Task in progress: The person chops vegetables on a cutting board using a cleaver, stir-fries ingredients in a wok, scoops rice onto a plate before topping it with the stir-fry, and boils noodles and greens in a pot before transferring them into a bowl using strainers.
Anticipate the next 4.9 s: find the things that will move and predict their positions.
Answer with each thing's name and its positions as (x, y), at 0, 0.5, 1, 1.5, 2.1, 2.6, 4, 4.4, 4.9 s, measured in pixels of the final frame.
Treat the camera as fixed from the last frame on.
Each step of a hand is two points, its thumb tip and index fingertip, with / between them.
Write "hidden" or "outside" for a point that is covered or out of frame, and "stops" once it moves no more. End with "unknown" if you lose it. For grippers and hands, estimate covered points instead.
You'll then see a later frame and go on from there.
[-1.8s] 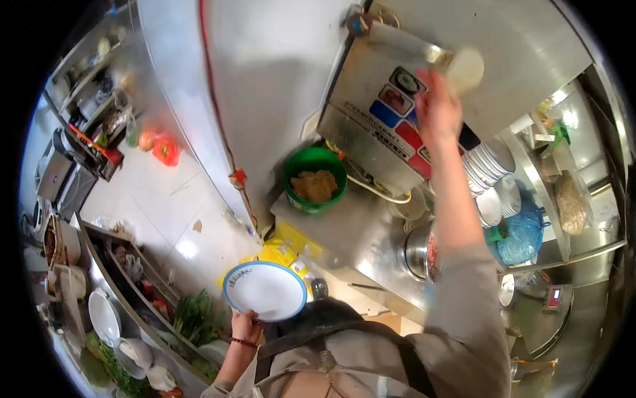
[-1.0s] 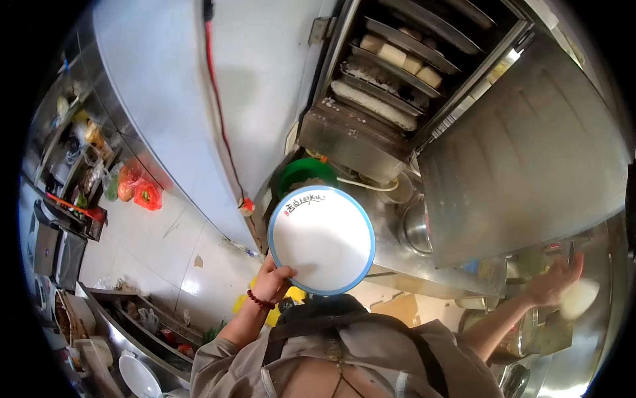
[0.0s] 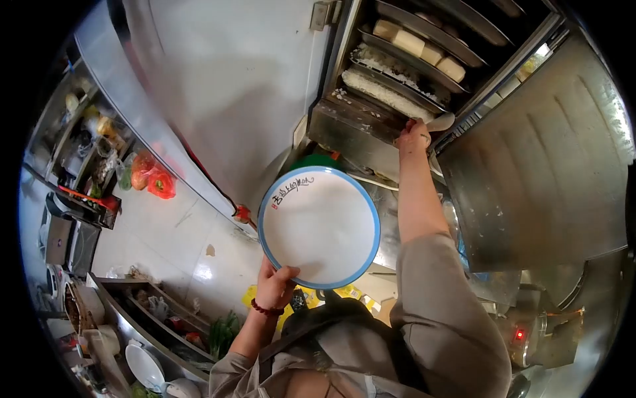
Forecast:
white plate with blue rim: (319, 227) (335, 202) (364, 165) (370, 154) (358, 152) (354, 152) (333, 154) (331, 170) (335, 200)
white rice paddle: (438, 123) (433, 150) (428, 143) (424, 138) (408, 122) (367, 119) (378, 110) (362, 154) (596, 294)
left hand: (294, 273)/(287, 241) (313, 237)/(308, 209) (346, 193)/(339, 166) (355, 172)/(346, 147) (339, 172)/(332, 147) (336, 169)/(328, 144) (312, 185)/(310, 159) (305, 204)/(300, 176) (304, 240)/(303, 213)
right hand: (418, 120)/(416, 121) (421, 163)/(420, 157) (435, 140)/(437, 147) (425, 147)/(425, 144) (416, 127)/(414, 134) (398, 145)/(390, 123) (382, 126)/(373, 107) (387, 163)/(370, 143) (573, 262)/(581, 254)

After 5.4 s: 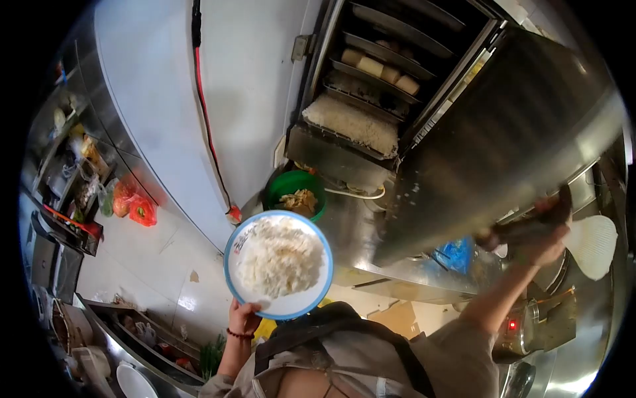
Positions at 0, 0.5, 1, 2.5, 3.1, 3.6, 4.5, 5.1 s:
white plate with blue rim: (278, 265) (257, 286) (263, 276) (539, 304) (536, 250) (521, 279) (505, 301) (505, 301)
white rice paddle: (588, 245) outside (399, 198) hidden hidden hidden hidden hidden
steel steamer cabinet door: (492, 144) (399, 64) (405, 83) (405, 83) (405, 83) hidden hidden hidden
left hand: (255, 306)/(251, 281) (253, 333)/(242, 312) (246, 323)/(244, 309) (482, 303)/(479, 295) (485, 262)/(476, 252) (470, 278)/(470, 274) (475, 328)/(470, 327) (517, 356)/(515, 354)
right hand: (564, 212)/(570, 193) outside (385, 204)/(386, 201) (451, 364)/(448, 362) (472, 257)/(473, 254) (476, 361)/(475, 358) outside outside

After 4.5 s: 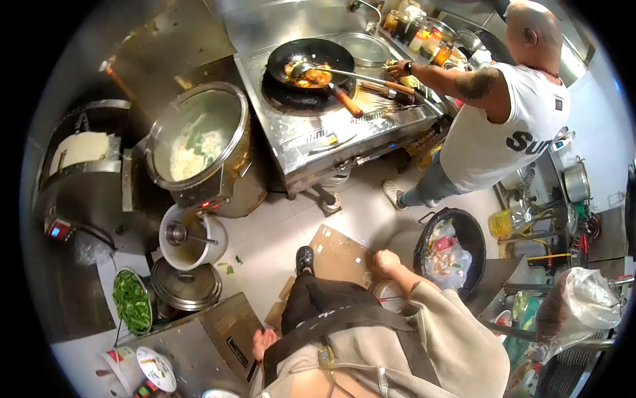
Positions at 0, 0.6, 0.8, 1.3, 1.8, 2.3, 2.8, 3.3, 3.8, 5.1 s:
long steel ladle with wooden grip: (353, 77) (353, 77) (336, 72) (341, 69) (345, 68) (330, 66) (343, 71) (311, 101) stops
small steel saucepan with long handle: (405, 83) (405, 83) (405, 83) (405, 83) (405, 83) (405, 83) (405, 83) (405, 83) (405, 83) (352, 37)
left hand: (257, 333)/(258, 329) (257, 214)/(252, 211) (292, 207)/(287, 206) (343, 119)/(343, 115) (323, 103)/(327, 103) (327, 114)/(324, 109) (276, 165)/(275, 163) (279, 115)/(272, 112) (358, 53)/(352, 51) (328, 96)/(320, 94)
right hand: (378, 263)/(379, 264) (382, 90)/(378, 73) (377, 87)/(373, 80) (373, 84)/(374, 84) (375, 89)/(375, 91) (354, 79)/(355, 81) (364, 88)/(366, 87) (378, 92)/(376, 92) (396, 122)/(394, 120) (373, 54)/(376, 54)

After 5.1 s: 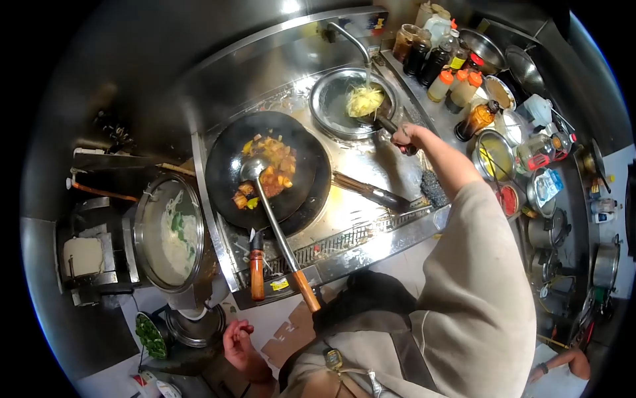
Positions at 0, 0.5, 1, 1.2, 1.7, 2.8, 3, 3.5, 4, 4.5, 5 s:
long steel ladle with wooden grip: (277, 232) (277, 232) (277, 232) (277, 232) (277, 232) (278, 248) (279, 215) (264, 213) (280, 263) (286, 251) (264, 260)
small steel saucepan with long handle: (365, 103) (348, 101) (390, 138) (400, 165) stops
left hand: (242, 331)/(236, 321) (243, 346)/(236, 337) (237, 314)/(233, 303) (234, 314)/(231, 301) (241, 320)/(237, 310) (200, 349)/(197, 342) (200, 348)/(197, 341) (209, 342)/(206, 335) (219, 332)/(217, 323) (219, 340)/(218, 332) (219, 340)/(218, 333)
right hand: (392, 143)/(397, 144) (376, 157)/(377, 156) (414, 215)/(413, 210) (414, 235)/(414, 231) (409, 179)/(415, 176) (315, 300)/(319, 291) (298, 269)/(303, 273) (276, 267)/(282, 269) (315, 316)/(317, 305) (317, 298)/(320, 291) (298, 310)/(305, 303)

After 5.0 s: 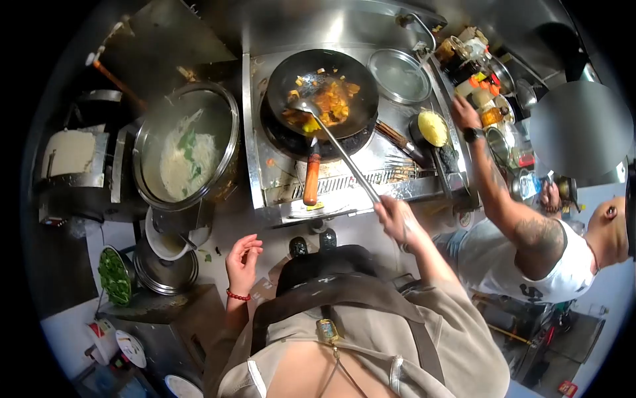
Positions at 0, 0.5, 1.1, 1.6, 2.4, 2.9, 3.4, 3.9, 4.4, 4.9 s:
long steel ladle with wooden grip: (344, 154) (343, 139) (353, 142) (359, 132) stops
small steel saucepan with long handle: (429, 129) (429, 129) (429, 129) (429, 129) (426, 125) (417, 101) (421, 104) (418, 99) (404, 74) (413, 70)
left hand: (257, 246)/(256, 236) (280, 232)/(283, 223) (278, 218)/(278, 212) (404, 177)/(406, 166) (449, 175)/(445, 175) (438, 159)/(433, 155) (436, 153)/(432, 145) (444, 150)/(440, 145) (427, 112)/(425, 112) (432, 115)/(430, 114)
right hand: (377, 201)/(377, 200) (370, 194)/(367, 197) (376, 187)/(380, 178) (415, 146)/(418, 130) (431, 123)/(439, 110) (438, 97)/(443, 93) (440, 99)/(432, 97) (425, 91)/(427, 87) (446, 132)/(449, 131) (441, 129)/(441, 129)

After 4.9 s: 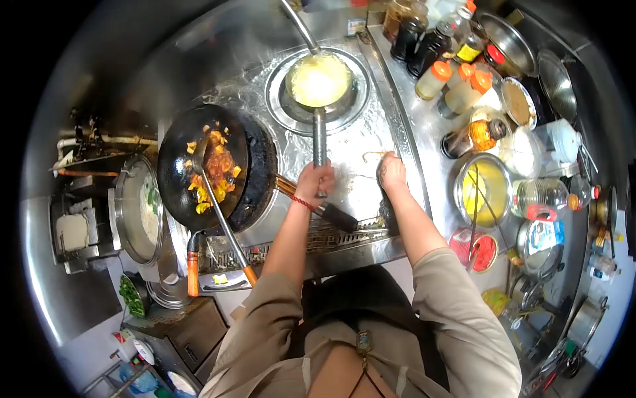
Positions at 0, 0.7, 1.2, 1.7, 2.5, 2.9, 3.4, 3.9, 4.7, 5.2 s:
long steel ladle with wooden grip: (219, 214) (219, 214) (218, 224) (191, 220) (202, 237) (198, 268) (205, 257) (210, 250) (236, 245) (236, 245)
black wok with wooden handle: (204, 167) (204, 167) (204, 167) (202, 171) (188, 188) stops
small steel saucepan with long handle: (319, 82) (333, 182) (335, 193) stops
left hand: (330, 169)/(329, 165) (346, 268)/(342, 264) (247, 315)/(257, 309) (189, 299)/(193, 287) (187, 321)/(192, 309) (198, 324)/(202, 316) (206, 317)/(210, 309) (208, 317)/(211, 310) (220, 330)/(221, 325) (200, 344)/(200, 339)
right hand: (388, 162)/(389, 162) (348, 160)/(348, 151) (254, 288)/(254, 264) (217, 274)/(222, 270) (237, 290)/(244, 279) (242, 323)/(250, 314) (240, 309)/(252, 303) (252, 295)/(254, 290) (284, 264)/(282, 235) (233, 325)/(237, 305)

